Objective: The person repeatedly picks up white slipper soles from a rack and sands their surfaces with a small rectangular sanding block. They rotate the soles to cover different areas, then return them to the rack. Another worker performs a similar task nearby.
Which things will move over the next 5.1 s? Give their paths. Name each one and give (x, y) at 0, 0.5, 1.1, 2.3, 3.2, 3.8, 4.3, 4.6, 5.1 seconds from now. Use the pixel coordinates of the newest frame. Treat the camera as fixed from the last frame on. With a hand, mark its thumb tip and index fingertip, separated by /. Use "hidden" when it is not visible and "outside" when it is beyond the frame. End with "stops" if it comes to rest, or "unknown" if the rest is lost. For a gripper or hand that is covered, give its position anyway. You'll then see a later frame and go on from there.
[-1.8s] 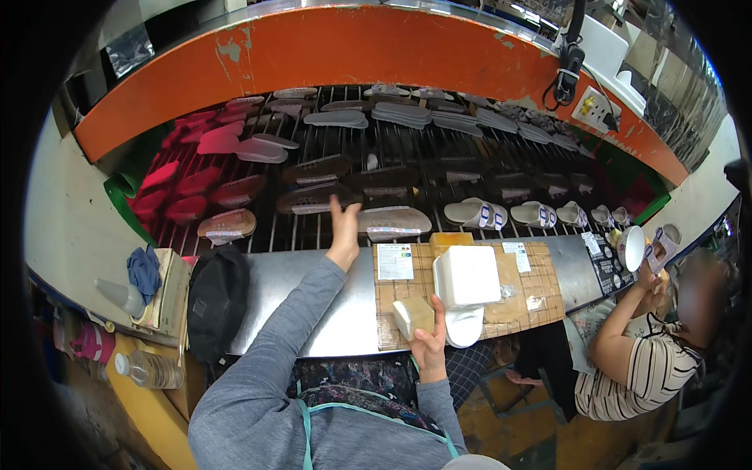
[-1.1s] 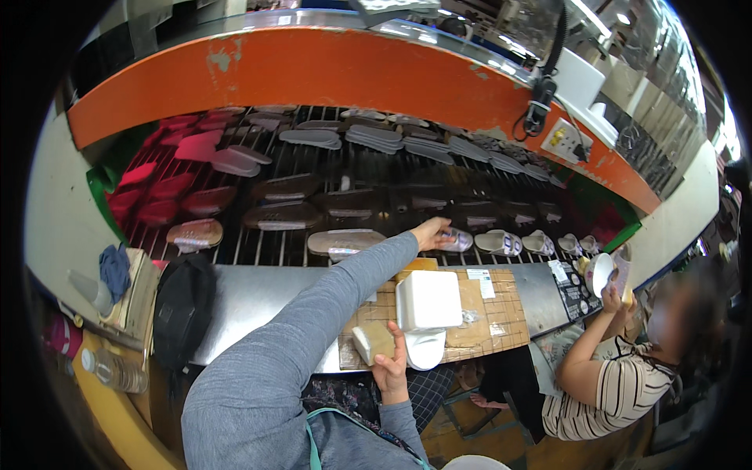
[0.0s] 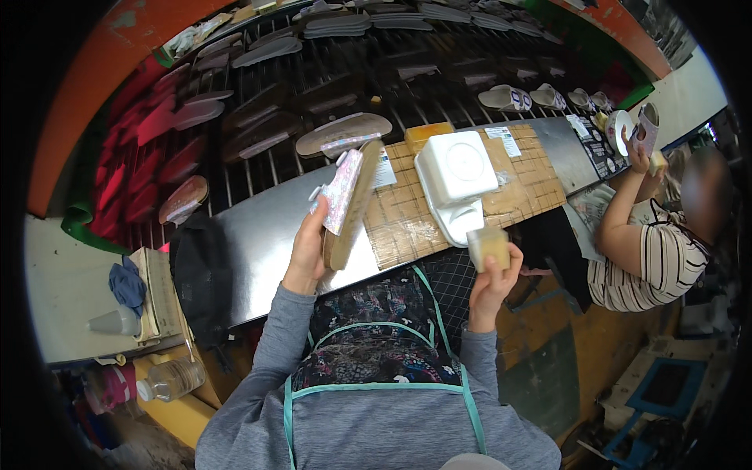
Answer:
tan rectangular sanding block: (489, 248) (398, 244) (408, 216) (372, 252) (375, 260) (394, 202) (491, 237) (487, 248) (452, 242)
sandal with pink patterned straps: (350, 202) (381, 227) (372, 239) (339, 155) (326, 158) (370, 163) (324, 168) (316, 179) (353, 248)
left hand: (317, 197)/(345, 191) (338, 220)/(377, 211) (336, 226)/(377, 216) (290, 192)/(336, 159) (281, 183)/(318, 153) (309, 187)/(353, 167) (241, 219)/(270, 164) (229, 270)/(246, 188) (325, 188)/(368, 186)
right hand: (487, 254)/(507, 241) (402, 265)/(404, 240) (402, 240)/(421, 215) (367, 274)/(389, 242) (373, 283)/(389, 260) (386, 234)/(396, 202) (483, 250)/(497, 229) (486, 253)/(499, 235) (451, 272)/(471, 224)

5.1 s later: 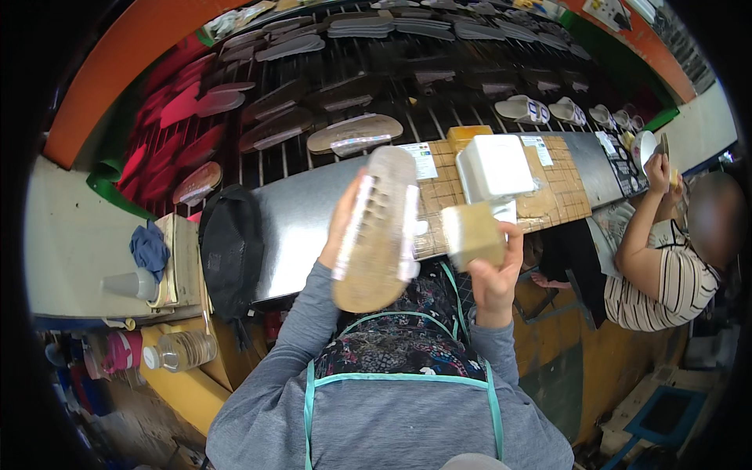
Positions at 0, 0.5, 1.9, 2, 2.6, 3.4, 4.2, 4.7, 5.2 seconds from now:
tan rectangular sanding block: (472, 235) (434, 232) (390, 272) (390, 268) (377, 235) (419, 260) (403, 275) (469, 192) (475, 187)
sandal with pink patterned straps: (378, 229) (401, 238) (353, 181) (346, 178) (334, 164) (355, 175) (335, 180) (421, 240) (423, 230)
left hand: (357, 174)/(397, 178) (390, 173)/(413, 194) (311, 134)/(344, 142) (295, 137)/(329, 141) (277, 136)/(308, 133) (298, 143)/(350, 126) (280, 148)/(342, 131) (411, 177)/(425, 204) (418, 167)/(428, 192)
right hand: (469, 264)/(492, 221) (430, 254)/(444, 230) (402, 290)/(395, 263) (397, 289)/(394, 261) (389, 262)/(384, 236) (408, 280)/(431, 260) (394, 286)/(408, 275) (448, 213)/(496, 189) (460, 202)/(500, 177)

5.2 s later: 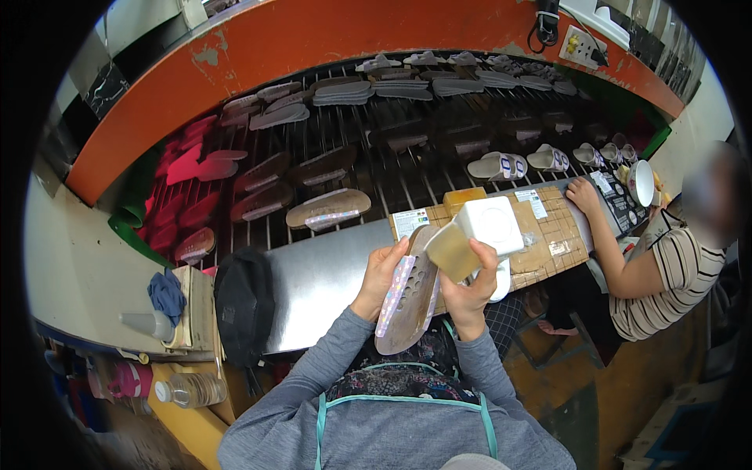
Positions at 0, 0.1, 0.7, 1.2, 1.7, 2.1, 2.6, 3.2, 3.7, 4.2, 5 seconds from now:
tan rectangular sanding block: (454, 250) (466, 244) (431, 283) (430, 285) (427, 288) (426, 286) (477, 308) (510, 305) (443, 279) (424, 273) (415, 313)
sandal with pink patterned straps: (409, 291) (405, 283) (398, 150) (395, 166) stops
sandal with pink patterned straps: (497, 167) (497, 167) (497, 167) (497, 167) (497, 167) (506, 168) (439, 226) (414, 274) (419, 279) (405, 281) (419, 254)
left hand: (403, 236)/(414, 257) (391, 227)/(404, 247) (384, 165)/(383, 159) (470, 173)/(472, 170) (450, 176)/(457, 152) (498, 162)/(498, 166) (402, 233)/(401, 256) (413, 305)/(414, 281) (374, 268)/(416, 260) (369, 275)/(407, 266) (381, 243)/(422, 237)
right hand: (443, 264)/(473, 240) (449, 259)/(488, 235) (435, 296)/(444, 261) (435, 301)/(441, 262) (432, 305)/(437, 264) (431, 304)/(435, 263) (468, 320)/(487, 305) (507, 309)/(521, 297) (442, 303)/(455, 279) (424, 293)/(436, 272) (425, 329)/(418, 311)

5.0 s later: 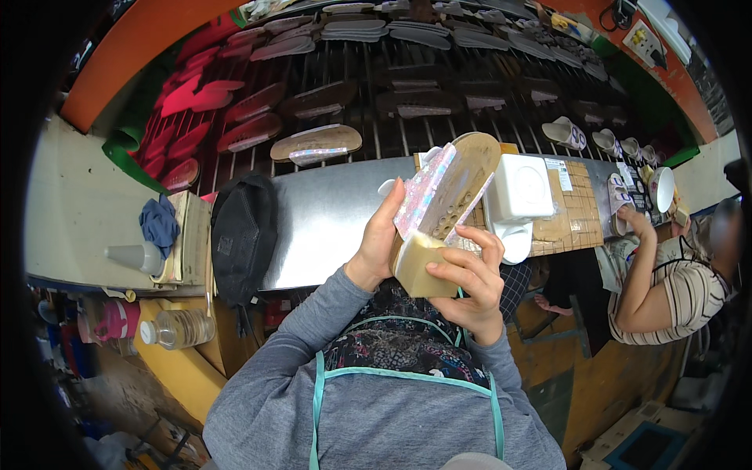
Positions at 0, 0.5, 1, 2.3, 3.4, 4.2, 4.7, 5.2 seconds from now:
tan rectangular sanding block: (425, 267) (414, 253) (434, 238) (427, 240) (483, 255) (447, 229) (423, 262) (417, 260)
sandal with pink patterned straps: (444, 197) (424, 174) (387, 154) (380, 153) (406, 223) (408, 248) (422, 210) (414, 188)
left hand: (396, 180)/(444, 181) (366, 169)/(420, 162) (334, 177)/(388, 151) (328, 164)/(368, 142) (380, 166)/(415, 171) (414, 189)/(429, 208) (414, 153)/(427, 173) (391, 131)/(409, 149)
right hand: (432, 286)/(431, 265) (418, 272)/(424, 247) (418, 260)/(448, 225) (412, 263)/(426, 237) (483, 280)/(501, 240) (445, 252)/(457, 223) (425, 285)/(426, 260) (425, 281)/(421, 256)

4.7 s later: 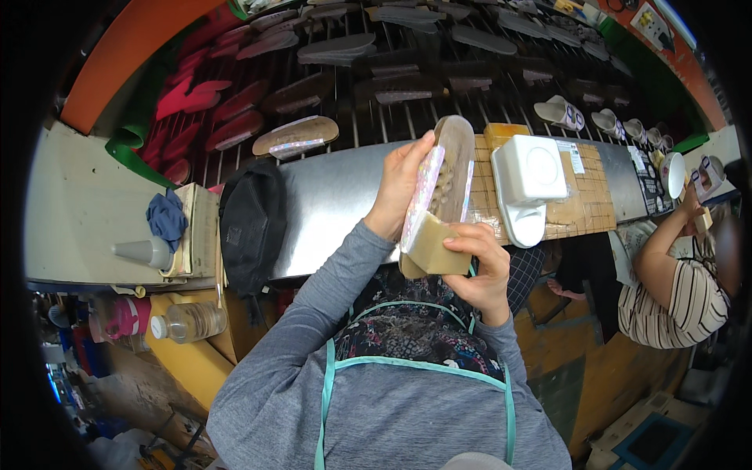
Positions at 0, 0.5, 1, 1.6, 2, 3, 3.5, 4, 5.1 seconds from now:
tan rectangular sanding block: (439, 244) (433, 243) (430, 237) (459, 209) (466, 242) (438, 249) (463, 220) (457, 252) (465, 225)
sandal with pink patterned straps: (439, 190) (428, 168) (375, 135) (417, 184) (393, 155) (385, 143) (447, 182) (441, 176) (435, 103)
left hand: (428, 135)/(441, 155) (404, 113)/(422, 131) (321, 109)/(353, 116) (394, 117)/(416, 130) (344, 111)/(378, 108) (323, 106)/(356, 99) (435, 116)/(451, 138) (424, 116)/(440, 138) (416, 92)/(419, 95)
right hand: (442, 267)/(444, 243) (442, 264)/(438, 238) (426, 257)/(444, 223) (457, 239)/(465, 204) (450, 264)/(473, 237) (419, 270)/(442, 253) (453, 240)/(476, 222) (459, 265)/(468, 237) (475, 234)/(473, 208)

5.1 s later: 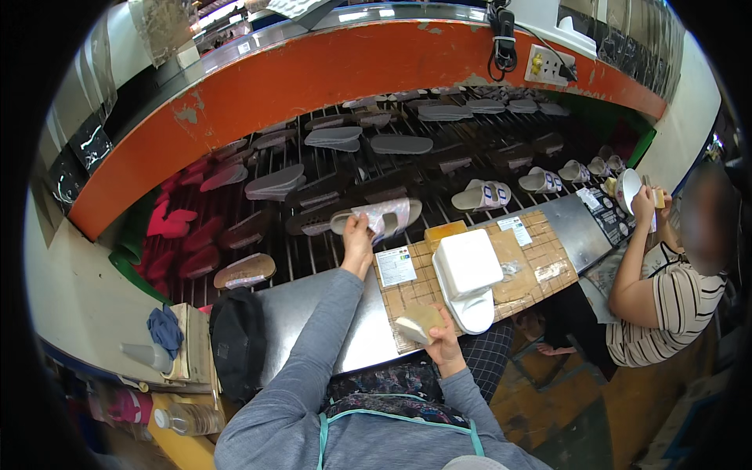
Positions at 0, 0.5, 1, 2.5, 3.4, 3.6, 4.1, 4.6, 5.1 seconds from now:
tan rectangular sanding block: (419, 325) (419, 329) (420, 333) (445, 304) (398, 325) (390, 330) (406, 317) (382, 347) (377, 336)
sandal with pink patterned straps: (482, 196) (482, 196) (484, 196) (403, 303) (377, 324) (378, 309) (395, 295) (335, 266) (330, 263)
left hand: (362, 212)/(365, 214) (418, 233)/(414, 232) (487, 192)/(488, 199) (369, 292)/(402, 287) (347, 315)/(388, 307) (346, 303)/(387, 296) (355, 283)/(398, 276) (304, 293)/(348, 260) (292, 283)/(330, 258)
right hand: (429, 332)/(426, 308) (431, 336)/(424, 311) (432, 343)/(424, 318) (442, 327)/(469, 300) (399, 342)/(404, 324) (395, 350)/(396, 332) (408, 341)/(413, 320) (378, 362)/(403, 331) (372, 351)/(387, 336)

